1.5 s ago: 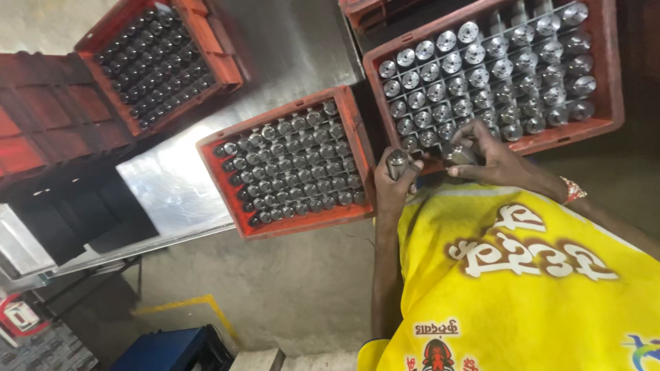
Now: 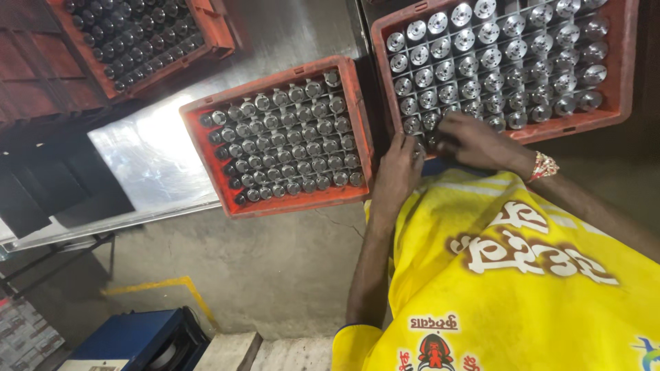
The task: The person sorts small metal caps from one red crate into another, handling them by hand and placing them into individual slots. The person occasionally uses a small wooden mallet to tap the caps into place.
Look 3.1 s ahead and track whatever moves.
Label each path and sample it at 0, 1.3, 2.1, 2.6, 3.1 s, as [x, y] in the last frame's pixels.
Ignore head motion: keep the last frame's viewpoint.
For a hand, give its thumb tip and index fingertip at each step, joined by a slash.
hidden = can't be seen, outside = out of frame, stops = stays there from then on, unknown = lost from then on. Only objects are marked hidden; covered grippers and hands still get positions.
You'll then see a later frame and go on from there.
shiny cylindrical metal cap: [418, 153] [431, 138] hidden hidden [462, 131]
shiny cylindrical metal cap: [441, 142] [504, 122] [528, 119] [561, 123] [601, 129]
left hand: [424, 155]/[418, 140] [447, 134]/[443, 122] [498, 143]/[493, 117] [487, 133]/[487, 123] [464, 116]/[474, 108]
right hand: [444, 145]/[442, 135] [500, 128]/[495, 100] [513, 130]/[528, 101] [498, 128]/[517, 118] [596, 133]/[599, 113]

